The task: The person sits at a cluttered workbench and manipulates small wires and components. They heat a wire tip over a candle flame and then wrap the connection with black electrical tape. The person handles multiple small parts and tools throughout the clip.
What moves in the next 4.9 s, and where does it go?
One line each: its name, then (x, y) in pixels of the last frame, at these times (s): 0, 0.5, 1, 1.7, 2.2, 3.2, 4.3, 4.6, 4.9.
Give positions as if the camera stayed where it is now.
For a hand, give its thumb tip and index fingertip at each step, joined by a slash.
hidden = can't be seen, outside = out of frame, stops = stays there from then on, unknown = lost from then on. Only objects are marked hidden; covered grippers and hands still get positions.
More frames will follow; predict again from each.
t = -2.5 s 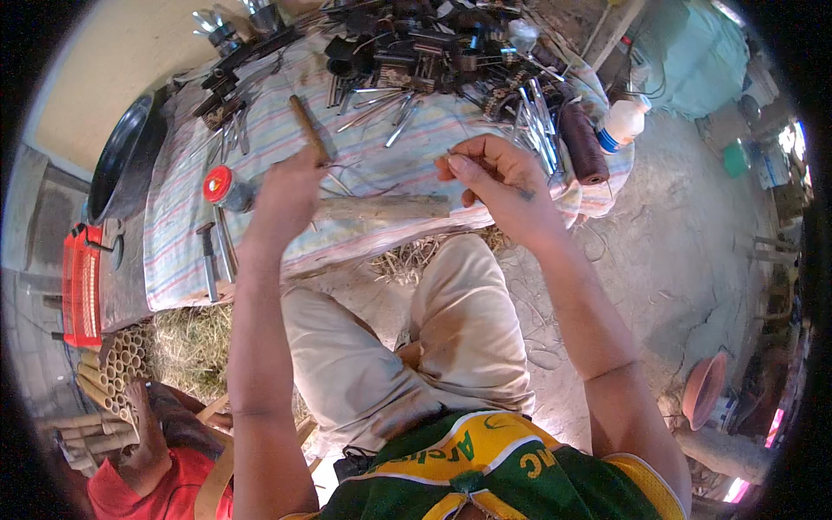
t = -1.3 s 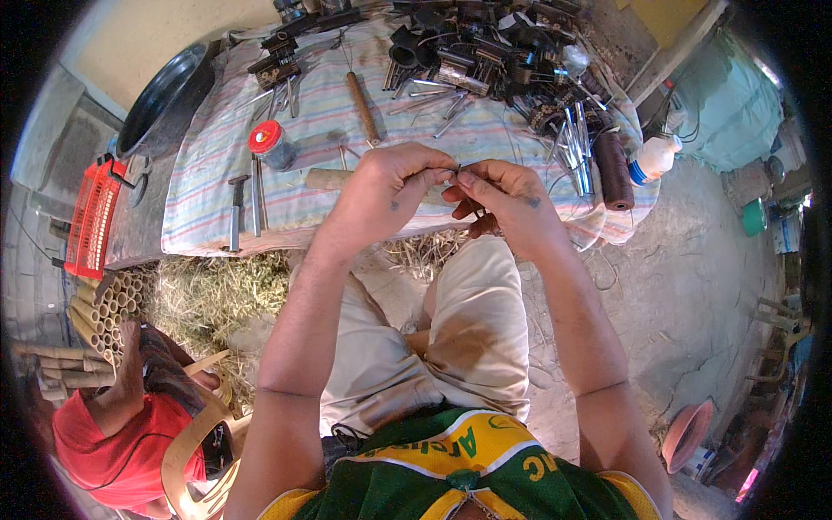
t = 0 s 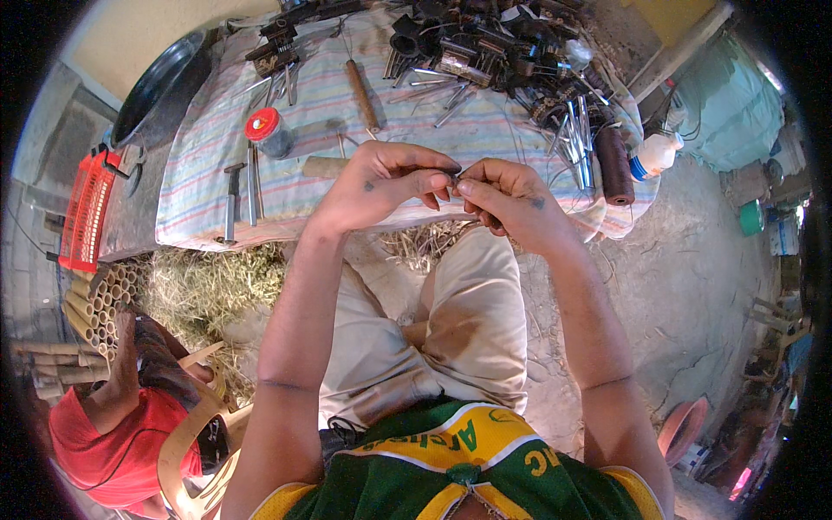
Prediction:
bunch of thin brown cords: (455, 179) (450, 181) (376, 159) (381, 165) (406, 155) (373, 156) (407, 170) (432, 171) (432, 169)
left hand: (443, 179)/(452, 171) (439, 180)/(444, 174) (315, 148)/(312, 145) (309, 156)/(307, 155) (290, 151)/(285, 144) (326, 145)/(323, 137) (379, 174)/(381, 157) (421, 187)/(428, 172) (422, 184)/(426, 177)
right hand: (463, 184)/(458, 196) (457, 187)/(453, 198) (448, 177)/(447, 180) (451, 174)/(458, 181) (567, 195)/(566, 196) (433, 171)/(421, 187) (438, 186)/(446, 188) stops

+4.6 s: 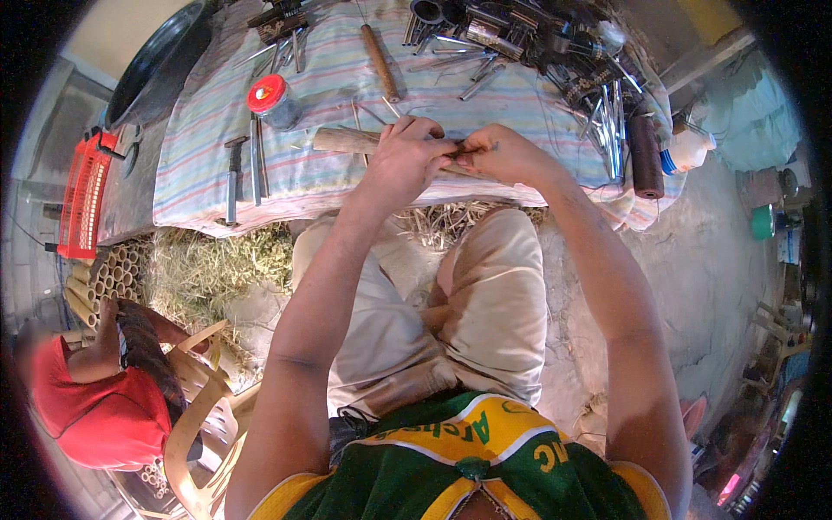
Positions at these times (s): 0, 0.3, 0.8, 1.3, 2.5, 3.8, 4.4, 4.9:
thin knife with a metal handle: (255, 159) (255, 159) (255, 159) (255, 159) (255, 159) (244, 140) (456, 192) (455, 198)
bunch of thin brown cords: (455, 147) (456, 145) (465, 149) (467, 148) (468, 148) (420, 149) (436, 144) (436, 146)
left hand: (444, 164)/(452, 148) (445, 161)/(450, 153) (445, 160)/(449, 151) (445, 157)/(449, 149) (446, 158)/(451, 150) (250, 157)/(238, 148) (453, 216)/(442, 210) (458, 215)/(450, 202)
right hand: (461, 163)/(467, 164) (460, 162)/(462, 163) (482, 165)/(473, 155) (475, 163)/(482, 157) stops

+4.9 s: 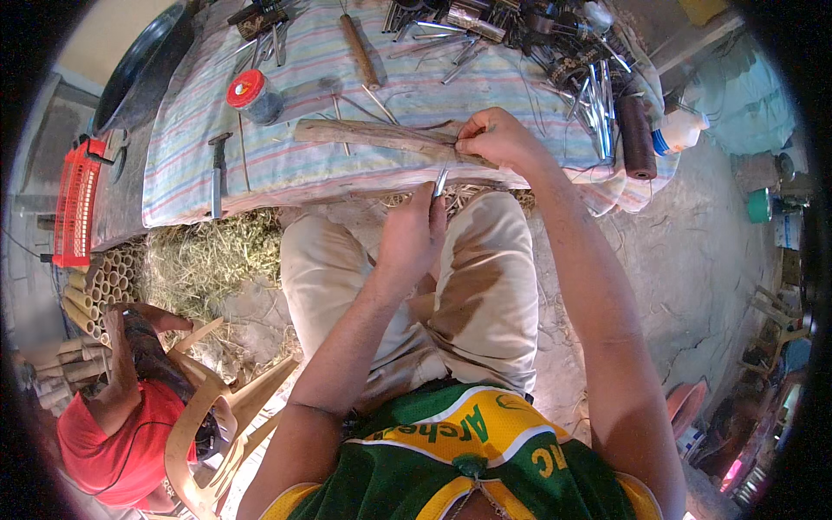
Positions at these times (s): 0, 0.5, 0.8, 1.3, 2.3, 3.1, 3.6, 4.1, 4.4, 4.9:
thin knife with a metal handle: (439, 183) (442, 179) (440, 179) (248, 218) (237, 167) stops
bunch of thin brown cords: (419, 131) (419, 132) (417, 132) (390, 136) (373, 132) (367, 118) (479, 84) (489, 90) (485, 93) (492, 104)
left hand: (443, 200)/(435, 187) (442, 203)/(433, 189) (443, 199)/(435, 182) (235, 168)/(228, 168) (325, 105)/(325, 98) (339, 96)/(336, 86) (462, 80)/(474, 58) (477, 80)/(485, 45) (469, 90)/(481, 65) (472, 101)/(483, 90)
right hand: (459, 149)/(464, 143) (460, 151)/(465, 145) (464, 145)/(471, 141) (490, 120)/(491, 118) (515, 118)/(510, 106) (505, 105)/(500, 99) (494, 72)/(483, 72) (497, 81)/(489, 87) (496, 88)/(486, 98) (497, 104)/(486, 114)

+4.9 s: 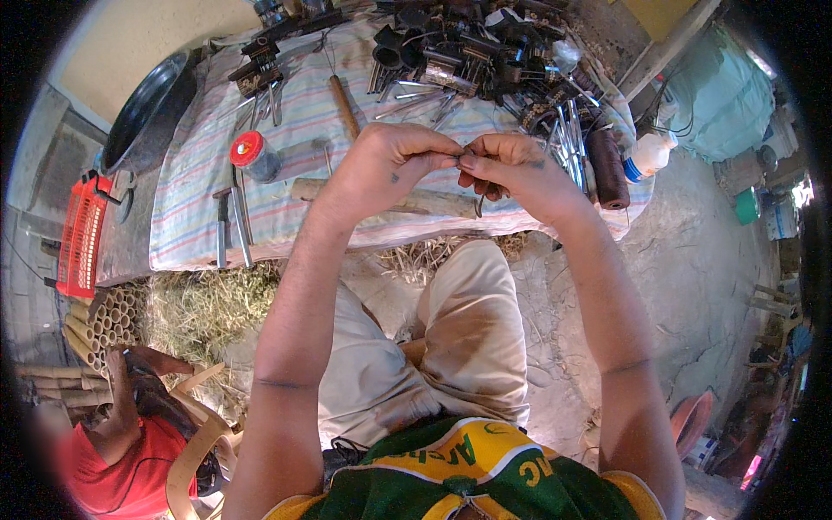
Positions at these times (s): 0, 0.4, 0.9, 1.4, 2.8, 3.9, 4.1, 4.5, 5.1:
bunch of thin brown cords: (465, 159) (422, 161) (364, 188) (371, 192) (421, 196) (415, 199) (415, 200) (416, 200) (387, 195)
left hand: (444, 160)/(454, 149) (394, 159)/(396, 149) (317, 179)/(316, 171) (322, 185)/(320, 176) (398, 193)/(401, 185) (391, 193)/(392, 187) (392, 193)/(392, 186) (393, 194)/(392, 185) (236, 195)/(233, 195)
right hand: (465, 161)/(458, 171) (446, 168)/(441, 174) (410, 193)/(412, 189) (421, 194)/(426, 193) (455, 197)/(453, 189) (446, 203)/(456, 195) stops

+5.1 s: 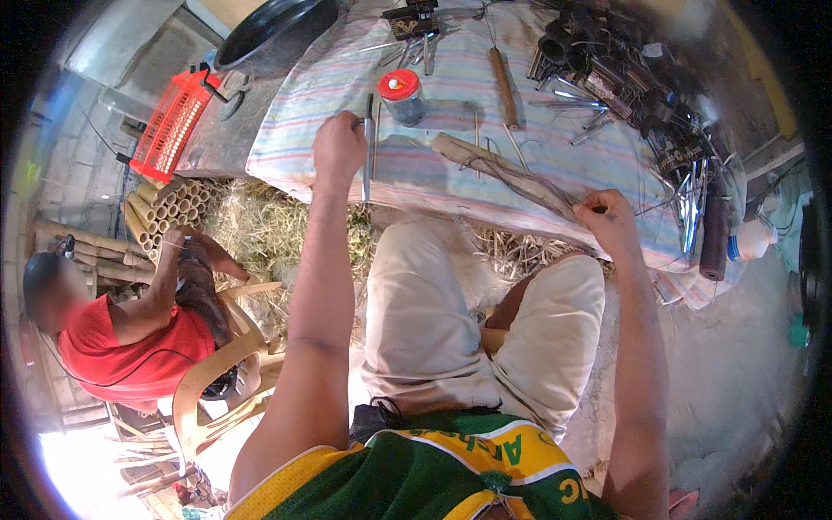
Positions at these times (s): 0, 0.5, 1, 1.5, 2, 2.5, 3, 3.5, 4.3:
thin knife with a metal handle: (367, 153) (355, 184) (556, 232) (552, 235) (554, 237) (554, 229) (548, 224) (547, 225) (540, 229)
left hand: (367, 127)/(362, 126) (366, 155)/(349, 141) (557, 245)/(549, 230) (554, 247)/(547, 231) (555, 246)/(545, 236) (552, 244)/(542, 225) (544, 241)/(540, 227) (541, 242)/(535, 231) (533, 247)/(530, 235)
right hand: (577, 210)/(585, 209) (573, 211)/(583, 207) (574, 210)/(581, 207) (574, 208)/(578, 205) (574, 210)/(582, 206) (576, 205)/(584, 203) (687, 155)/(692, 154) (742, 113)/(743, 109) (760, 155)/(765, 140)

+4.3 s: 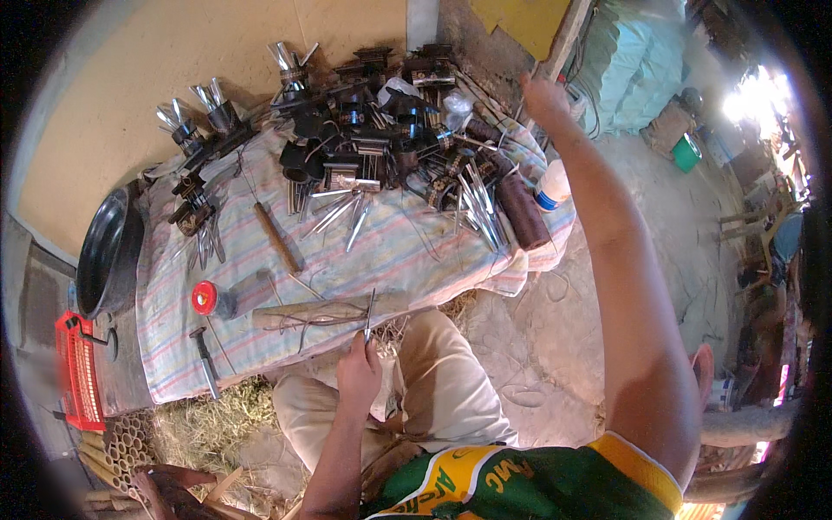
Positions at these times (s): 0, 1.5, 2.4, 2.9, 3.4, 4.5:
pale wooden stick: (331, 311) (317, 304) (327, 307) (333, 303) (362, 232) hidden
thin knife with a metal handle: (368, 329) (244, 397) (205, 330) stops
bunch of thin brown cords: (328, 315) (328, 315) (331, 300) (270, 303) (235, 319) (281, 309)
left hand: (374, 344)/(366, 335) (256, 400)/(259, 398) (329, 323)/(307, 296) (263, 309)/(270, 318) (233, 331)/(246, 342) (277, 314)/(280, 322)
right hand: (530, 96)/(528, 78) (355, 322)/(356, 301) (347, 299)/(348, 290) (381, 318)/(367, 286) (423, 266)/(416, 234) (472, 151)/(474, 136)

